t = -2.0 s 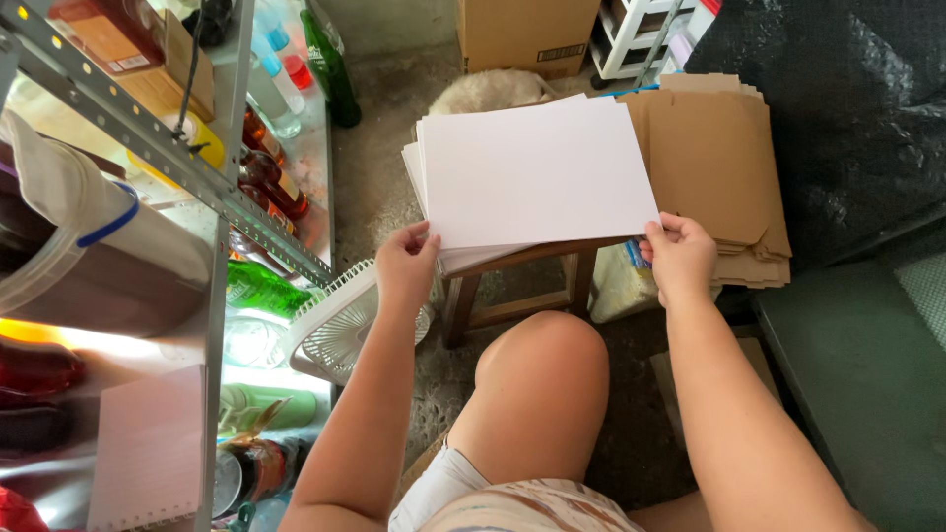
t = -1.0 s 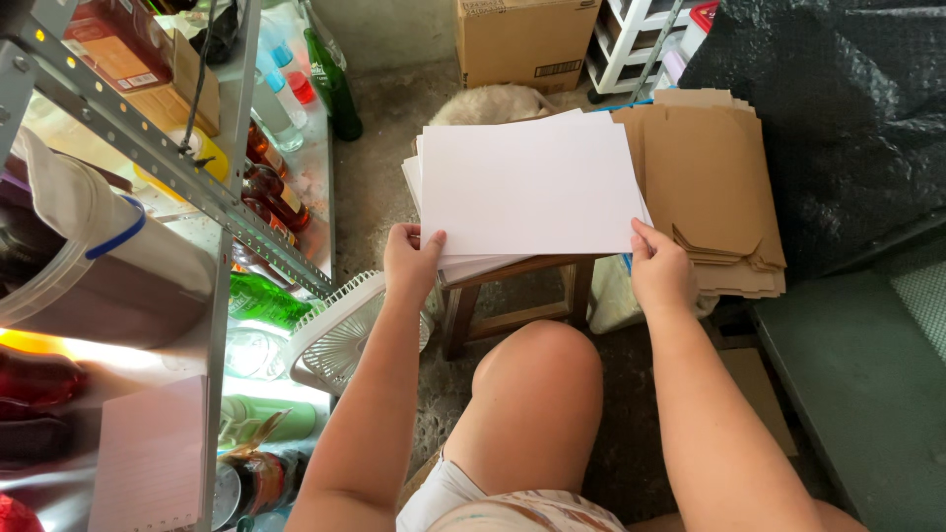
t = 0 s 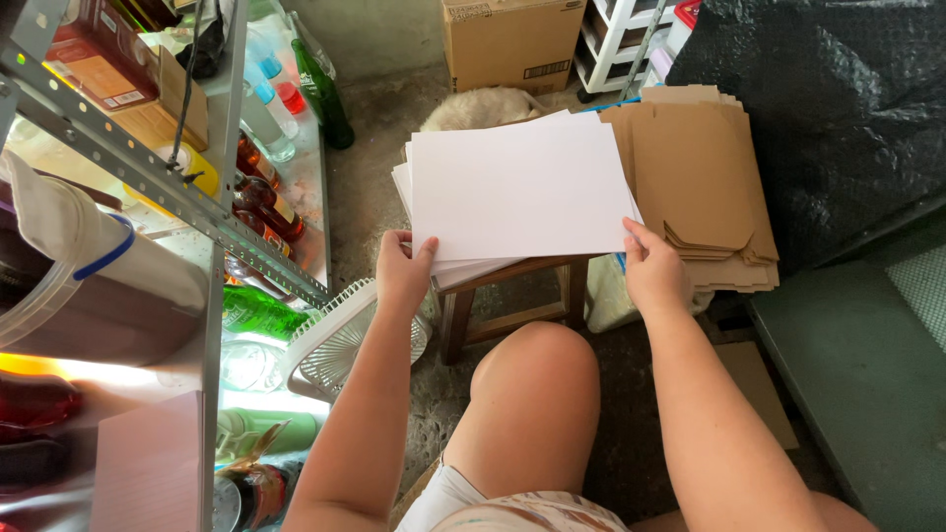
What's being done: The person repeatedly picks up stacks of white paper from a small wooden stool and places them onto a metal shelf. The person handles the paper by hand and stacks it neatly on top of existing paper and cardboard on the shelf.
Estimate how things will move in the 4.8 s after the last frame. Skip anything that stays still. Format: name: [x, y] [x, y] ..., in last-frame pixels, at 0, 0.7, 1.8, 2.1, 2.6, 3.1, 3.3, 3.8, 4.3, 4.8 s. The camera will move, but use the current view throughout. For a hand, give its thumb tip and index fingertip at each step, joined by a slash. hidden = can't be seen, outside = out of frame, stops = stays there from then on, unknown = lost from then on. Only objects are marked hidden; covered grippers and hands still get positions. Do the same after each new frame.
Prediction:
thin stack of white paper: [517, 192] [517, 192] [519, 192] [518, 191] [518, 190] [525, 187] [548, 182] [801, 227] outside outside
left hand: [434, 250]/[415, 250] [433, 250]/[415, 250] [434, 250]/[415, 250] [434, 251]/[414, 249] [433, 250]/[415, 250] [431, 244]/[412, 240] [438, 241]/[419, 234] [579, 257]/[566, 207] outside/[945, 211] outside
right hand: [633, 250]/[627, 232] [633, 249]/[627, 232] [630, 249]/[627, 232] [630, 248]/[627, 231] [630, 246]/[640, 231] [637, 249]/[646, 235] [673, 257]/[678, 239] outside outside outside

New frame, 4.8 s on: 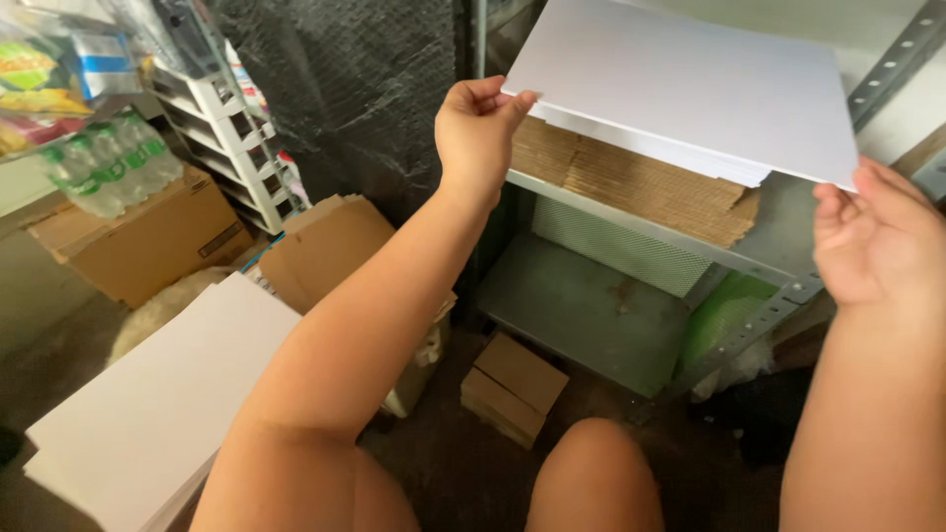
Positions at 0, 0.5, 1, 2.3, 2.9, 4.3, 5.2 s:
thin stack of white paper: [687, 84] [681, 63] [663, 93] [660, 94] [660, 94] hidden hidden
thin stack of white paper: [155, 402] [155, 402] [155, 402] [155, 402] [155, 402] [205, 377] [203, 381]
left hand: [533, 102]/[506, 91] [540, 93]/[526, 55] [545, 113]/[528, 83] [535, 191]/[514, 160] [189, 463]/[174, 455] outside [128, 528]/[93, 514]
right hand: [857, 184]/[865, 174] [796, 141]/[806, 132] [773, 156]/[780, 149] [781, 173]/[799, 157] [439, 276]/[436, 271] [326, 340]/[334, 339] [327, 353]/[308, 346]

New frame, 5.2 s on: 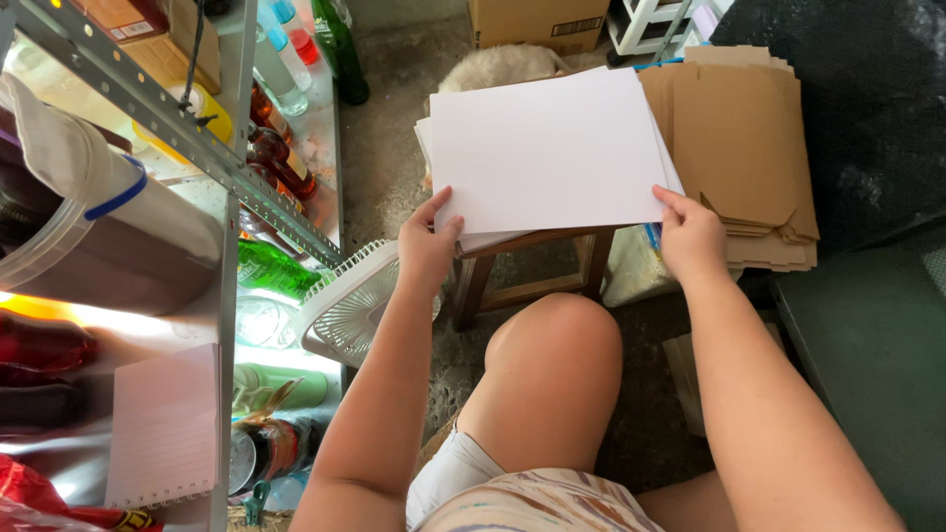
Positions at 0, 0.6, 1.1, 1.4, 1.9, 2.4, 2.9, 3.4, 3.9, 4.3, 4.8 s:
thin stack of white paper: [544, 155] [547, 158] [548, 160] [549, 159] [547, 158] [548, 158] [549, 151] [550, 151] [582, 155] [849, 211] outside
left hand: [458, 228]/[445, 199] [460, 233]/[447, 201] [459, 232]/[445, 200] [458, 231]/[444, 198] [460, 232]/[444, 198] [460, 231]/[447, 201] [458, 227]/[428, 196] [459, 228]/[428, 195] [473, 230]/[445, 189] [639, 256]/[629, 180] outside
right hand: [668, 214]/[657, 193] [672, 223]/[658, 201] [670, 223]/[656, 200] [671, 223]/[657, 200] [670, 224]/[656, 200] [670, 224]/[657, 200] [668, 221]/[673, 200] [667, 216]/[669, 194] [718, 233]/[724, 215] outside outside

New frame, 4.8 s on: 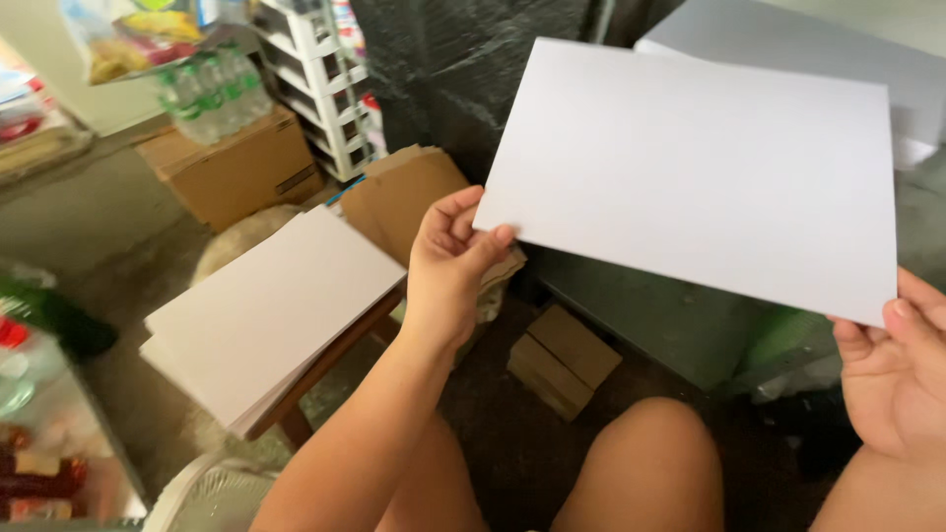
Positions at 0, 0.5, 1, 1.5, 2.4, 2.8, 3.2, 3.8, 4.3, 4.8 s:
thin stack of white paper: [698, 170] [854, 72] [842, 35] [806, 56] [802, 61] [803, 60] [796, 63] [796, 63] [796, 63] hidden
left hand: [508, 239]/[479, 206] [646, 80]/[629, 68] [686, 53]/[671, 8] [681, 56]/[655, 34] [679, 53]/[657, 37] [676, 53]/[659, 40] [645, 61]/[643, 51] [444, 267]/[449, 263] [217, 405]/[210, 398] [209, 431]/[200, 420]
right hand: [893, 311]/[873, 265] outside outside [934, 131]/[936, 132] [899, 150]/[927, 135] [906, 151]/[935, 144] outside [702, 220]/[706, 216] [489, 266]/[489, 260] [407, 298]/[415, 273]

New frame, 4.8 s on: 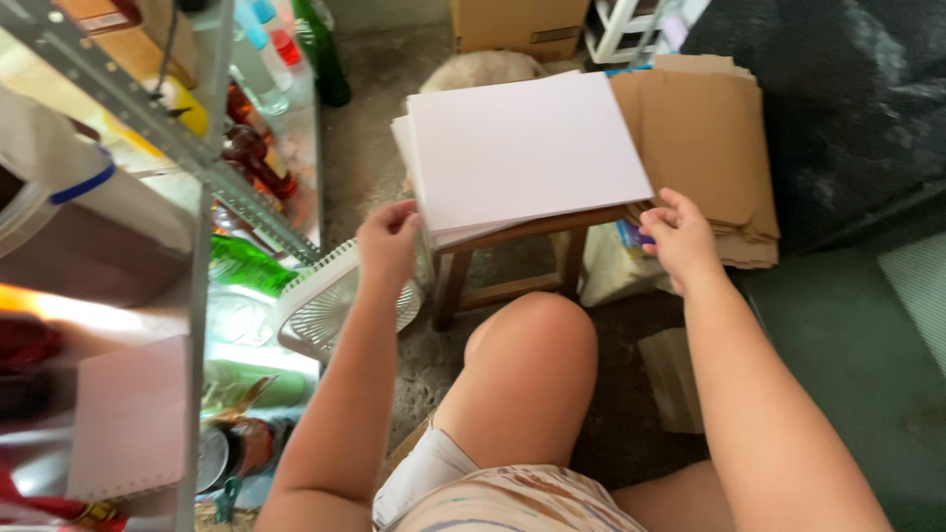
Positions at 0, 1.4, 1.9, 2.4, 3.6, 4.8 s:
left hand: [419, 224]/[416, 211] [442, 222]/[429, 197] stops
right hand: [644, 219]/[664, 198] [636, 219]/[629, 194] stops

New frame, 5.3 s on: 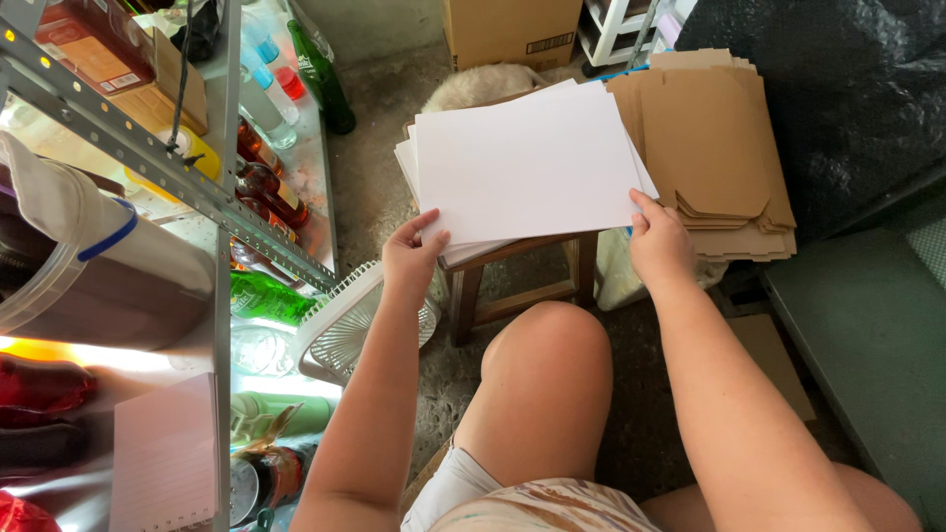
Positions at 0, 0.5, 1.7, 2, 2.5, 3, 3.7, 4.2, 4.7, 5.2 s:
thin stack of white paper: [525, 168] [530, 168] outside outside outside outside outside outside outside outside
left hand: [446, 244]/[432, 222] [447, 240]/[418, 214] [670, 207]/[661, 157] [900, 207]/[886, 150] outside outside outside outside outside outside
right hand: [641, 225]/[634, 201] [644, 217]/[652, 198] outside outside outside outside outside outside outside outside

